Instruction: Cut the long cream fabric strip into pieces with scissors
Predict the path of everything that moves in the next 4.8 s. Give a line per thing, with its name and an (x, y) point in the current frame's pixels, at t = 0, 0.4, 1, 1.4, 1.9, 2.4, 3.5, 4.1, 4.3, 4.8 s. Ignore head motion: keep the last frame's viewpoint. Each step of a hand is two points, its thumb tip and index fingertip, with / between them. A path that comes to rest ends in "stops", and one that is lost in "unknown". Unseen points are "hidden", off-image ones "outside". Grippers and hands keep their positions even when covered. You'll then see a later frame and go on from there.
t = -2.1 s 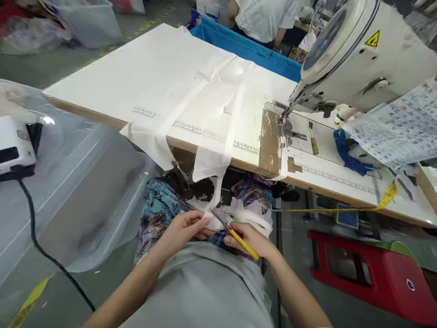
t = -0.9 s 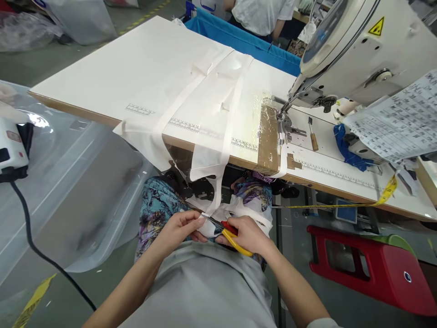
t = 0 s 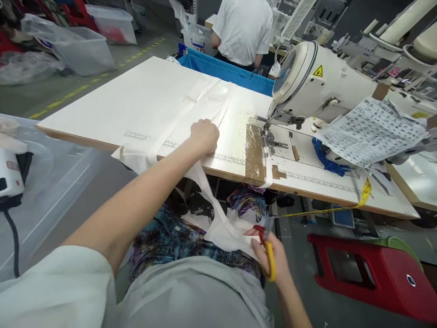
yellow and red handled scissors: (266, 244) (338, 279) (234, 247) (226, 240) (227, 239) (229, 241) (229, 238) (236, 231) (232, 230) (226, 229)
long cream fabric strip: (205, 182) (195, 181) (205, 171) (204, 172) (206, 173) (206, 173) (207, 172) (206, 166) stops
left hand: (218, 143)/(216, 137) (193, 156)/(192, 165) (199, 227)/(200, 234) (194, 230)/(195, 236) (195, 229)/(196, 240) (197, 231)/(197, 241) (198, 230)/(202, 237) (193, 220)/(197, 226) (189, 219)/(191, 222) (189, 224)/(191, 225)
right hand: (252, 238)/(252, 239) (316, 271)/(322, 280) (221, 256)/(236, 250) (216, 247)/(233, 241) (233, 235)/(234, 237) (234, 238)/(236, 240) (235, 236)/(236, 236) (222, 231)/(240, 235) (222, 228)/(238, 233) (229, 228)/(233, 232)

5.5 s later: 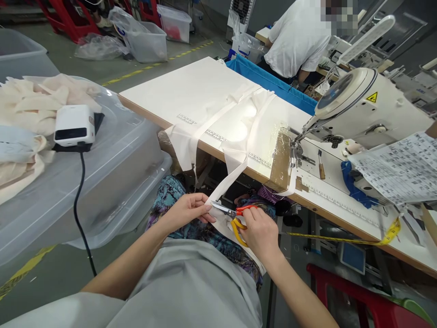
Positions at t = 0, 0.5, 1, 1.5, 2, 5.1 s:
yellow and red handled scissors: (236, 218) (242, 222) (241, 224) (238, 227) (234, 227) hidden
long cream fabric strip: (238, 159) (237, 159) (237, 161) (236, 161) (233, 160) (207, 150)
right hand: (240, 214)/(244, 220) (234, 219)/(248, 227) (234, 221)/(249, 229) (230, 226)/(246, 231) (223, 234)/(238, 235) unknown

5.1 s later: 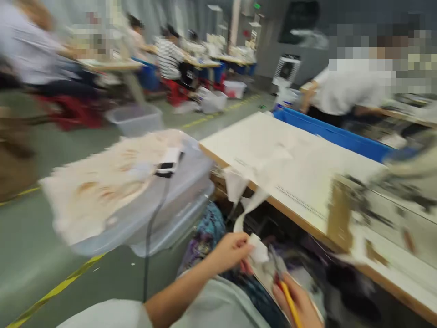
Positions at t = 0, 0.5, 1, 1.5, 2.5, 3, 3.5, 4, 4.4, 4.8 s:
yellow and red handled scissors: hidden (284, 287) (281, 287) (278, 285) (283, 283) outside outside (293, 298) (284, 289) (283, 288)
long cream fabric strip: (259, 191) (269, 192) (268, 194) (268, 194) (271, 192) (262, 205) (276, 231) (290, 211) stops
left hand: (261, 250)/(255, 256) (271, 251)/(261, 258) (268, 251)/(259, 260) (268, 251)/(260, 261) (284, 242)/(277, 246) unknown

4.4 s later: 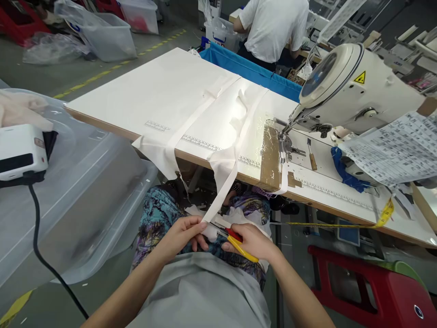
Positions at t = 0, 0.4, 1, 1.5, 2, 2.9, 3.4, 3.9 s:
yellow and red handled scissors: (232, 240) (232, 239) (231, 240) (244, 243) (233, 241) (230, 241) (226, 240) (231, 237)
long cream fabric strip: (227, 169) (226, 169) (230, 160) (222, 155) (214, 168) (221, 169) stops
left hand: (212, 223)/(209, 232) (211, 223)/(208, 233) (203, 204)/(203, 194) (190, 202)/(190, 205) (204, 223)/(201, 233) (210, 223)/(206, 234) (209, 226)/(204, 237) (225, 217)/(222, 223)
right hand: (221, 248)/(239, 241) (220, 246)/(240, 241) (220, 246)/(239, 244) (231, 248)/(241, 251) (219, 245)/(233, 244) (219, 251)/(238, 245) (216, 251)/(234, 245) (222, 238)/(229, 237)

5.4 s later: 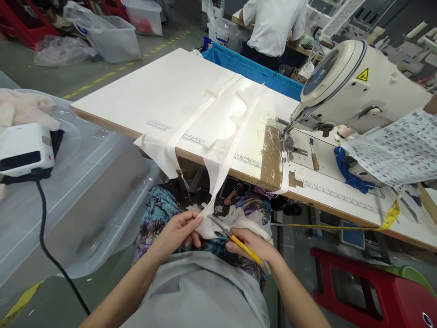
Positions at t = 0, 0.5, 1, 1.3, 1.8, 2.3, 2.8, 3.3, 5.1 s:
yellow and red handled scissors: (234, 239) (227, 237) (223, 236) (220, 234) (241, 241) (232, 239) (228, 241) (226, 242) (337, 276)
long cream fabric strip: (221, 168) (219, 168) (219, 166) (219, 163) (219, 159) (183, 154) (190, 156) (190, 158) (220, 180)
left hand: (206, 217)/(204, 225) (202, 220)/(200, 229) (198, 222)/(195, 231) (201, 222)/(198, 233) (210, 195)/(213, 198) (201, 218)/(199, 223) (207, 222)/(204, 230) (208, 222)/(202, 232) unknown
right hand: (223, 249)/(237, 246) (214, 247)/(231, 239) (211, 246)/(231, 239) (209, 241)/(230, 236) (227, 244)/(238, 246) (220, 241)/(230, 245) (215, 249)/(232, 247) (213, 249)/(230, 248) (313, 260)/(313, 261)

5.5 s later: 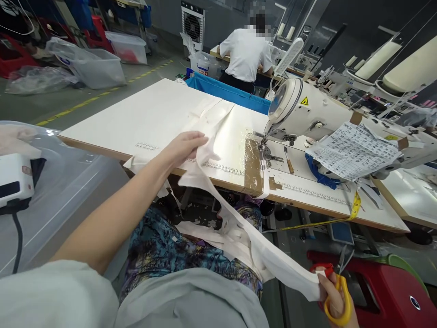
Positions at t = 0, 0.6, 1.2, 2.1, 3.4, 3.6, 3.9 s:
yellow and red handled scissors: (336, 284) (248, 252) (222, 247) (216, 244) (229, 252) (227, 255) (221, 252)
long cream fabric strip: (212, 187) (204, 183) (204, 179) (205, 179) (195, 181) stops
left hand: (205, 143)/(206, 148) (197, 233)/(200, 236) (197, 229)/(196, 240) (198, 233)/(196, 246) (199, 238)/(197, 247) stops
right hand: (315, 271)/(322, 278) (238, 257)/(245, 262) (211, 257)/(227, 249) (204, 254)/(224, 247) (215, 257)/(229, 257) (214, 263)/(228, 260) (211, 263)/(226, 257)

